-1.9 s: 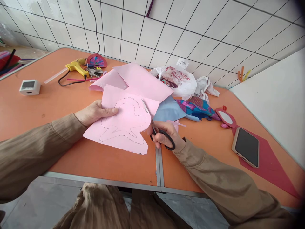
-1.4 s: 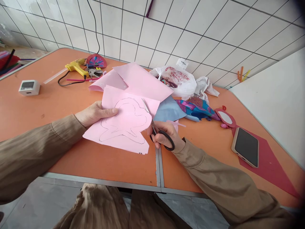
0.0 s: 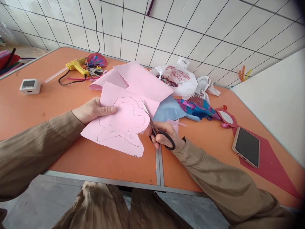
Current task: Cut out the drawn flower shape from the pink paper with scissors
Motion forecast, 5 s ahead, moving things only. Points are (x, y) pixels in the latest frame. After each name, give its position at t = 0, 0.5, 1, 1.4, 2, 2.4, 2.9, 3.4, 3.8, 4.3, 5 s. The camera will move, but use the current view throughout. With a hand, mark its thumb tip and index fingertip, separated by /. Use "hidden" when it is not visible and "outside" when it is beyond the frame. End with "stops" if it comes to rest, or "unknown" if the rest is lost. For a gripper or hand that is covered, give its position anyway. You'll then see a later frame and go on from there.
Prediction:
pink paper with drawn flower outline: (121, 120) (124, 123) (124, 123) (122, 123) (120, 122) (117, 123) (114, 123) (112, 123) (111, 124) (109, 125) (108, 126)
black-handled scissors: (155, 128) (156, 129) (157, 129) (156, 129) (155, 129) (153, 130) (152, 132) (152, 132) (151, 133) (150, 134) (150, 135)
left hand: (123, 108)/(121, 110) (126, 112)/(122, 114) (126, 111)/(122, 113) (124, 112)/(122, 113) (123, 111)/(121, 109) (119, 112)/(118, 109) (116, 113)/(119, 110) (114, 112)/(117, 110) (115, 113)/(117, 110) (113, 113)/(118, 110) (111, 114)/(117, 110)
right hand: (155, 138)/(150, 136) (158, 137)/(149, 135) (158, 137)/(150, 135) (158, 138)/(150, 136) (157, 139)/(150, 137) (157, 142)/(150, 139) (156, 144)/(152, 141) (153, 144)/(150, 142) (153, 145)/(150, 143) (151, 147)/(150, 143) (150, 149)/(150, 145)

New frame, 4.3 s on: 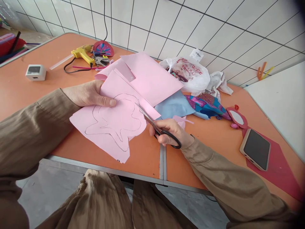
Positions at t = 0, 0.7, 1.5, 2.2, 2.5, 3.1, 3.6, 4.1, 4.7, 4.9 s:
pink paper with drawn flower outline: (115, 116) (113, 116) (111, 118) (112, 121) (113, 122) (113, 121) (113, 122) (115, 121) (116, 120) (115, 118)
left hand: (120, 103)/(124, 101) (118, 104)/(123, 101) (117, 106)/(123, 104) (119, 110)/(123, 108) (120, 110)/(123, 109) (120, 109)/(124, 109) (119, 110)/(125, 109) (121, 109)/(126, 108) (121, 108)/(126, 106) (120, 106)/(125, 103)
right hand: (158, 141)/(155, 137) (157, 143)/(155, 139) (159, 147)/(153, 139) (158, 149)/(153, 141) (157, 149)/(153, 141) (156, 148)/(153, 141) (156, 148)/(154, 141) (158, 145)/(154, 139) (161, 148)/(153, 139) (159, 148)/(151, 137)

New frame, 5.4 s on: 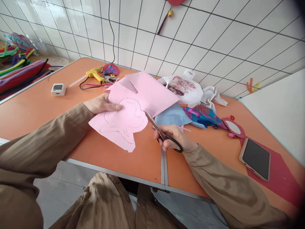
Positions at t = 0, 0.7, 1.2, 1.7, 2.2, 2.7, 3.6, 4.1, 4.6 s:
pink paper with drawn flower outline: (122, 116) (131, 118) (133, 110) (134, 112) (133, 110) (133, 111) (133, 113) (134, 111) (134, 110)
black-handled scissors: (160, 131) (163, 130) (166, 128) (165, 126) (167, 126) (167, 127) (171, 121) (164, 123) (166, 122)
left hand: (125, 108)/(125, 105) (132, 107)/(130, 108) (129, 101)/(129, 100) (131, 103)/(130, 104) (129, 104)/(130, 106) (131, 103)/(129, 104) (131, 106)/(132, 106) (130, 104)/(129, 105) (129, 103)/(128, 104)
right hand: (164, 146)/(156, 138) (168, 136)/(158, 135) (169, 132)/(158, 132) (167, 131)/(158, 132) (171, 132)/(158, 132) (172, 134)/(159, 133) (180, 124)/(161, 128) (153, 127)/(156, 130) (157, 126)/(158, 128)

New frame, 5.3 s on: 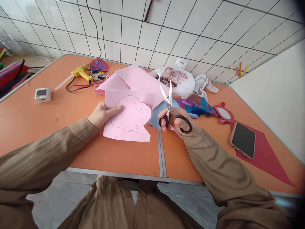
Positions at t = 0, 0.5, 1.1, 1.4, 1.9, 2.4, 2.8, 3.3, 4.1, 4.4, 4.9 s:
pink paper with drawn flower outline: (128, 116) (127, 118) (129, 121) (132, 128) (130, 131) (127, 132) stops
black-handled scissors: (172, 113) (172, 119) (162, 123) (162, 125) (161, 128) (158, 129) stops
left hand: (124, 107)/(123, 106) (125, 107)/(125, 107) (126, 108)/(126, 110) (131, 114)/(129, 117) (133, 118)/(131, 120) (132, 120)/(131, 119) stops
right hand: (176, 121)/(159, 118) (176, 127)/(160, 126) (168, 129)/(154, 132) (165, 130)/(155, 134) (162, 137)/(160, 139) (161, 141)/(157, 139) (161, 141)/(158, 138) (158, 143)/(158, 139) (157, 144)/(158, 139) (157, 144)/(158, 139) (157, 142)/(161, 137)

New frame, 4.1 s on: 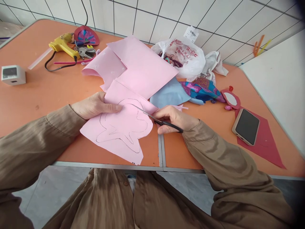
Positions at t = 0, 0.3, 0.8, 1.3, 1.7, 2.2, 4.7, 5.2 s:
pink paper with drawn flower outline: (120, 122) (120, 122) (122, 121) (125, 119) (128, 116) (131, 115) (132, 115) (135, 116)
black-handled scissors: (156, 120) (157, 120) (158, 119) (159, 117) (160, 115) (163, 114) stops
right hand: (157, 135)/(157, 128) (157, 135)/(158, 128) (157, 132)/(161, 126) (155, 128)/(157, 124) (154, 124)/(151, 121) (155, 123)/(153, 120) (157, 123)/(158, 121) (154, 122)/(154, 119)

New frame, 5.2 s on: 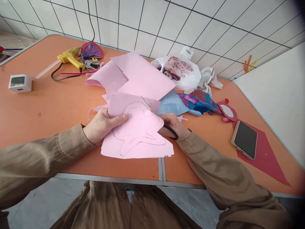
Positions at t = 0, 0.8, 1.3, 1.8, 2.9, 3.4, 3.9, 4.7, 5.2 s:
pink paper with drawn flower outline: (135, 127) (138, 128) (136, 127) (136, 127) (135, 128) (134, 128) (133, 128) (130, 127) (129, 128)

